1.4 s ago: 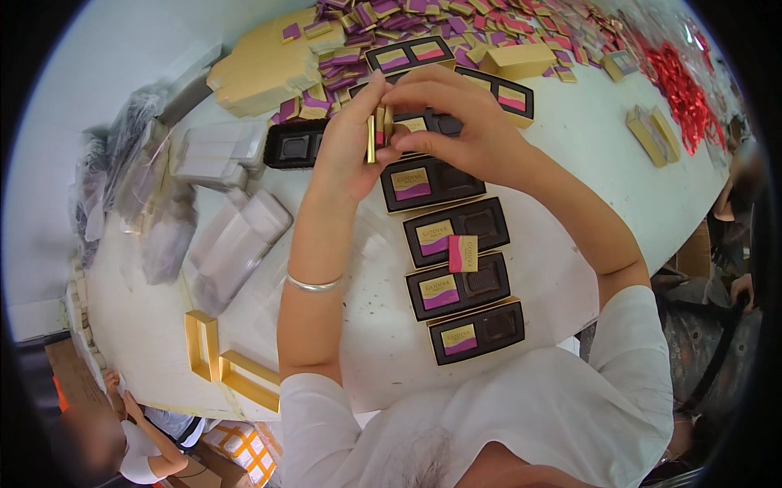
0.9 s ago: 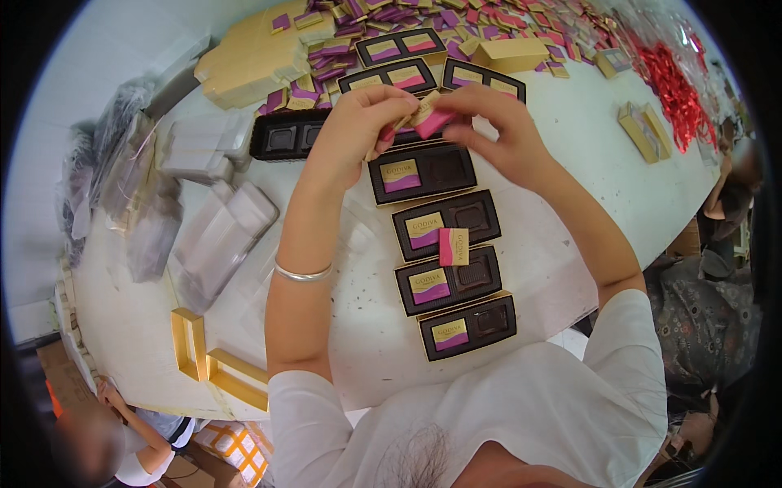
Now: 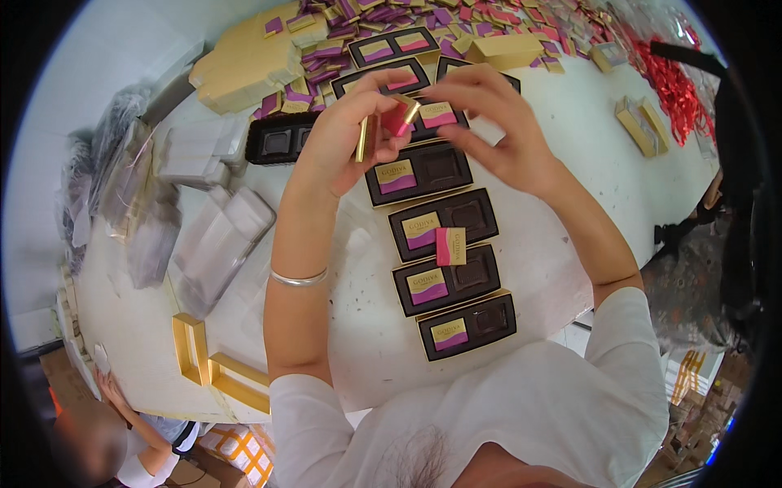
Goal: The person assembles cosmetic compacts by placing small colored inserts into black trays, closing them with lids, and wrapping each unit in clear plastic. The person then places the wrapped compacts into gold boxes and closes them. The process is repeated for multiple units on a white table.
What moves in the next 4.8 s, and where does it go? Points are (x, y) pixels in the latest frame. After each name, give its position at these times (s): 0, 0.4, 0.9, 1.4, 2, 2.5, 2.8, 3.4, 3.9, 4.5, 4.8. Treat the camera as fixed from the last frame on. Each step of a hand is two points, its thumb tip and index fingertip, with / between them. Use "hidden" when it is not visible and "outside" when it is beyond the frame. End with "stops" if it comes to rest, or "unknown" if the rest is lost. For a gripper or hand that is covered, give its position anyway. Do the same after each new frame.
pink and gold wrapped square: (400, 116) (447, 119) (457, 123) (435, 170) (442, 166) stops
pink and gold wrapped square: (451, 246) (451, 246) (451, 246) (451, 246) (452, 245) (476, 224) (462, 213) stops
pink and gold wrapped square: (364, 139) (377, 154) (395, 176) hidden hidden (409, 276) (427, 281) (465, 290) (498, 313) (477, 288) (465, 277)
left hand: (390, 99)/(409, 79) (425, 98)/(428, 104) (446, 109)/(442, 120) (415, 162)/(395, 163) (417, 186)/(397, 177) (467, 224)/(466, 222) (427, 231)/(409, 227) (410, 191)/(460, 226) (480, 289)/(485, 250) (453, 308)/(455, 270) (455, 333)/(457, 282)
right hand: (441, 116)/(430, 95) (465, 110)/(456, 92) (452, 142)/(462, 119) (446, 177)/(441, 168) (456, 250)/(452, 221) (482, 247)/(477, 225) (476, 224)/(471, 216) (452, 287)/(442, 263) (511, 286)/(502, 296) (483, 285)/(480, 278) (465, 271)/(465, 265)

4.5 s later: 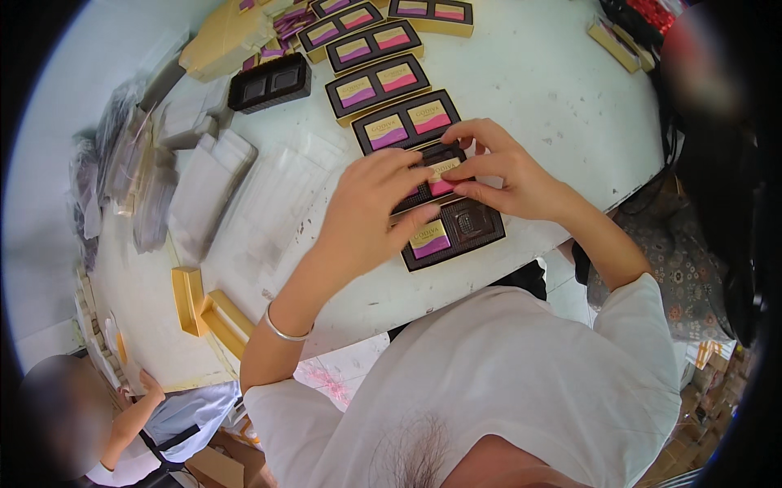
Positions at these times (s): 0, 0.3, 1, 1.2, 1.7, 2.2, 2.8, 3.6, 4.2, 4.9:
pink and gold wrapped square: hidden hidden hidden outside outside (470, 207) (459, 190) (564, 41) stops
gold box with black tray: (452, 232) (452, 232) (452, 232) (452, 232) (452, 232) (452, 232) (452, 232) (489, 190) (557, 49) (557, 49)
gold box with black tray: (425, 181) (425, 181) (425, 181) (425, 181) (425, 181) (425, 181) (425, 181) (464, 138) (526, 22) (526, 22)
left hand: (429, 211)/(425, 171) (440, 245)/(433, 187) (389, 246)/(367, 216) (382, 242)/(361, 220) (371, 256)/(359, 209) (460, 239)/(445, 211) (443, 251)/(410, 199) (473, 229)/(458, 169) (444, 167)/(421, 116) (413, 242)/(406, 220)
right hand: (459, 188)/(453, 177) (442, 179)/(439, 171) outside outside outside (499, 268)/(477, 257) (470, 230)/(466, 218) (487, 196)/(483, 146) (514, 99)/(504, 62) outside

